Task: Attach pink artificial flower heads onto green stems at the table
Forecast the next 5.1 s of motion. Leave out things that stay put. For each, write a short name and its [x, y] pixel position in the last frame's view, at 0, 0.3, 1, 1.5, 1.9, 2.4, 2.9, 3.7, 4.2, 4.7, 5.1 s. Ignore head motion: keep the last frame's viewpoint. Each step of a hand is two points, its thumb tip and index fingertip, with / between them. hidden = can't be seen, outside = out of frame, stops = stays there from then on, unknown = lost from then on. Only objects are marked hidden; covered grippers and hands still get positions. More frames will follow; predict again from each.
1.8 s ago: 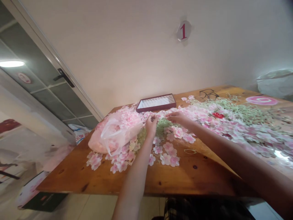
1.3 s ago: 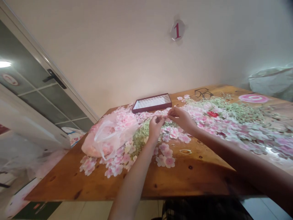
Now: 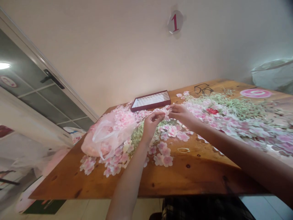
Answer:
pale pink artificial flower: [167, 114] [165, 113] [167, 115] [188, 131] [185, 125] stops
left hand: [165, 116]/[165, 114] [168, 118]/[168, 117] [164, 115]/[165, 114] [187, 150]/[190, 150] [184, 127]/[184, 129] [185, 128]/[185, 130] [187, 128]/[185, 130] [187, 130]/[185, 132] [185, 125]/[182, 130] [183, 127]/[184, 129] [185, 128]/[186, 131]
right hand: [168, 113]/[167, 110] [167, 112]/[165, 111] [167, 114]/[171, 116] [189, 122]/[194, 127] [188, 125]/[191, 130] [189, 127]/[190, 132] [190, 126]/[192, 131] [190, 127]/[191, 132] [193, 123]/[190, 121] [195, 123]/[190, 119] [200, 114]/[193, 115]

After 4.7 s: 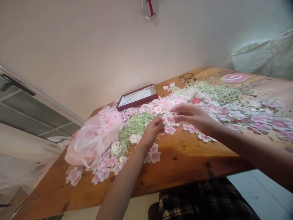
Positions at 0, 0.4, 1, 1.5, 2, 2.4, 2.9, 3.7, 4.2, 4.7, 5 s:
pale pink artificial flower: [168, 119] [169, 120] [178, 144] stops
left hand: [166, 122]/[167, 124] [168, 123]/[169, 126] [171, 131]/[173, 133] [163, 121]/[166, 124] [164, 121]/[167, 124] [166, 121]/[168, 121] [172, 114]/[173, 114] [177, 115]/[172, 112] [173, 114]/[172, 114] [170, 113]/[168, 115] [174, 116]/[169, 117]
right hand: [175, 117]/[171, 113] [179, 107]/[174, 109] [176, 116]/[177, 117] [174, 120]/[177, 117] [176, 114]/[177, 116] [176, 115]/[174, 109] [177, 117]/[177, 114] [177, 110]/[177, 108] [174, 115]/[182, 116] [177, 114]/[177, 116] [176, 113]/[175, 116]

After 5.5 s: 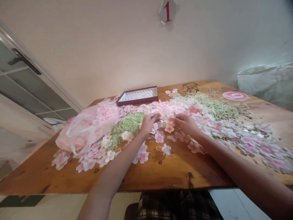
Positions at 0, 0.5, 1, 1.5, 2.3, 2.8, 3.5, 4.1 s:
left hand: [160, 115]/[161, 117] [167, 121]/[162, 122] [163, 118]/[165, 114] [166, 119]/[164, 122] [163, 120]/[165, 115] [164, 117]/[163, 119] [167, 122]/[165, 117] [166, 120]/[164, 121]
right hand: [172, 118]/[175, 123] [168, 120]/[168, 121] [170, 119]/[178, 124] [170, 118]/[175, 124] [173, 117]/[175, 122] [175, 118]/[177, 119] [169, 120]/[172, 125] [170, 119]/[172, 125]

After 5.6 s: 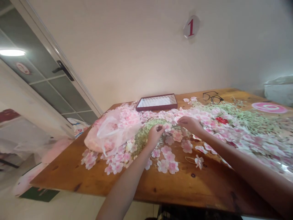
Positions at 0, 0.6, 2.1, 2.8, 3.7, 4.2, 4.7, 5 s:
pink artificial flower with stem: [168, 126] [169, 126] [186, 141] [192, 137] [191, 136] [192, 137] [193, 137] [192, 139]
left hand: [166, 127]/[165, 128] [168, 126]/[168, 127] [188, 146]/[187, 141] [187, 142]/[186, 145] [183, 135]/[182, 136] [186, 137]/[186, 139] [189, 141]/[187, 143] [190, 143]/[187, 145]
right hand: [179, 124]/[179, 124] [174, 126]/[172, 127] [186, 117]/[187, 120] [199, 135]/[200, 140] [193, 138]/[197, 144] [195, 137]/[193, 140] [194, 140]/[193, 142] [193, 142]/[192, 143]

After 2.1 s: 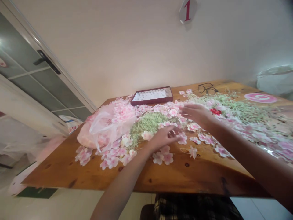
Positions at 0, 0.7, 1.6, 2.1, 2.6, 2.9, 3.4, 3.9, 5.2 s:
pink artificial flower with stem: [180, 133] [190, 127] [190, 127] [191, 127] [192, 127] [191, 129] [190, 131] [192, 137] [193, 148]
left hand: [182, 138]/[182, 133] [181, 134]/[181, 137] [177, 127]/[176, 128] [181, 129]/[180, 132] [183, 133]/[181, 135] [184, 135]/[182, 137] [186, 137]/[183, 141] [185, 140]/[188, 138] [185, 132]/[179, 133]
right hand: [181, 109]/[182, 112] [193, 126]/[194, 131] [187, 130]/[191, 136] [189, 129]/[188, 132] [188, 132]/[187, 133] [188, 134]/[186, 135] [187, 136]/[186, 139] [203, 112]/[200, 116] [186, 131]/[188, 128]

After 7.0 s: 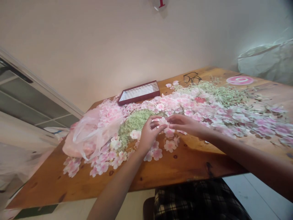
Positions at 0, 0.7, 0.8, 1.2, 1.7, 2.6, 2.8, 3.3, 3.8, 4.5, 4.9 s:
small pink flower head: [164, 123] [165, 123] [165, 123] [158, 123] [146, 117] [146, 116] [148, 115] [148, 115] [150, 115] [149, 114] [166, 134]
left hand: [166, 126]/[162, 119] [165, 125]/[163, 125] [165, 125]/[163, 126] [157, 122]/[156, 122] [144, 118]/[144, 118] [145, 117]/[144, 117] [147, 117]/[146, 117] [148, 117]/[148, 116] [148, 117]/[149, 116] [148, 117]/[148, 116] [162, 136]/[164, 136]
right hand: [170, 126]/[168, 124] [171, 123]/[171, 127] [171, 123]/[171, 126] [173, 119]/[172, 122] unknown

